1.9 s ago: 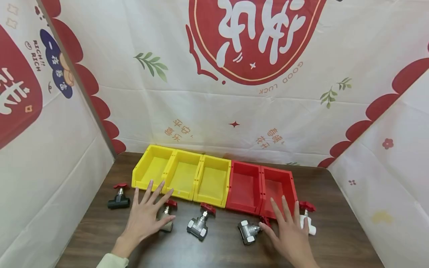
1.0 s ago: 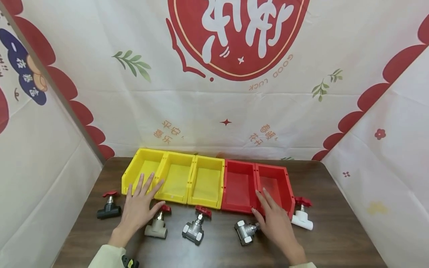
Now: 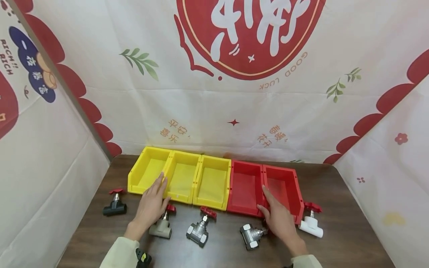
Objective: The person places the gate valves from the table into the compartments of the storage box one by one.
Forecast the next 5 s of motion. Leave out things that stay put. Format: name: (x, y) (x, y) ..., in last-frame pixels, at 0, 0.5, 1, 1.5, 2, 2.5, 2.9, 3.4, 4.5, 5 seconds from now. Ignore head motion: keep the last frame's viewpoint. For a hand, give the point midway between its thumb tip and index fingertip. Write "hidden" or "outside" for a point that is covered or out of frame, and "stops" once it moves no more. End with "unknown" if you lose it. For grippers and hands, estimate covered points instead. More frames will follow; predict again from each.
yellow and red compartment storage box: (213, 183) (213, 180) (213, 178) (213, 177) (213, 175) (213, 173) stops
left hand: (175, 188) (176, 185) (175, 184) (174, 182) (174, 182) (174, 180) stops
right hand: (267, 197) (266, 192) (266, 186) (265, 183) (265, 182) (265, 179) (265, 178) (265, 177) (233, 169) (225, 170)

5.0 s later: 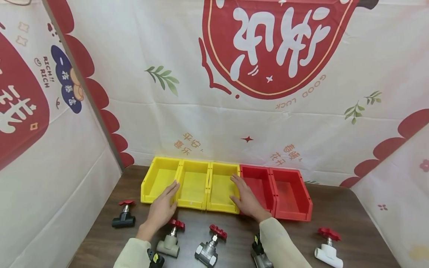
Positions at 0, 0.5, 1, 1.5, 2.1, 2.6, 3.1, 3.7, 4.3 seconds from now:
left hand: (186, 193) (184, 194) (170, 205) (149, 213) (137, 214) (137, 215) (141, 216) (142, 216) (144, 212)

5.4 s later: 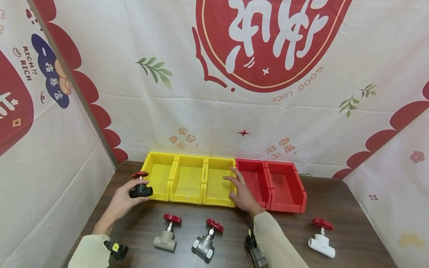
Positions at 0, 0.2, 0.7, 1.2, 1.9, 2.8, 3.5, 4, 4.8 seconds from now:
black gate valve with red handwheel: (141, 188) (146, 185) (156, 177) (160, 175) (162, 177) stops
left hand: (155, 189) (159, 186) (168, 179) (171, 178) (173, 181) stops

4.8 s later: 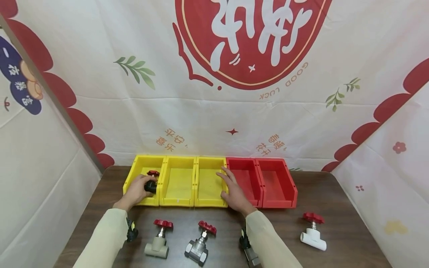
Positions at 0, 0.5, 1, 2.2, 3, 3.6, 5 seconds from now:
left hand: (162, 187) (158, 181) (156, 187) (158, 224) (165, 237) (172, 240) (175, 246)

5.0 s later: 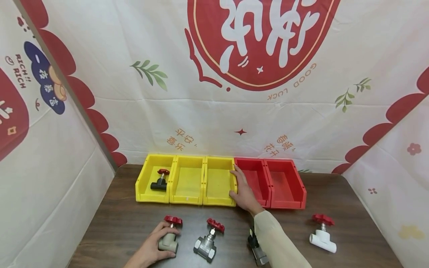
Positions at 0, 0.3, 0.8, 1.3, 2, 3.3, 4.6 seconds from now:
beige gate valve with red handwheel: (169, 240) (169, 239) (168, 239) (169, 238) (169, 238) (172, 230) (186, 185)
left hand: (185, 242) (185, 242) (185, 242) (185, 241) (186, 240) (187, 233) (199, 189)

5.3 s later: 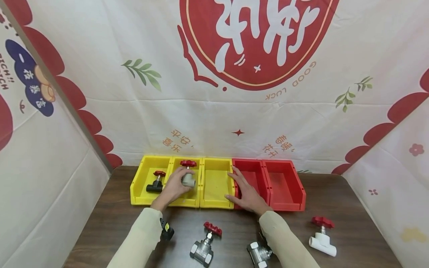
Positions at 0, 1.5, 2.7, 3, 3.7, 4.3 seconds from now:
left hand: (200, 181) (202, 188) (201, 186) (200, 186) (199, 198) (201, 229)

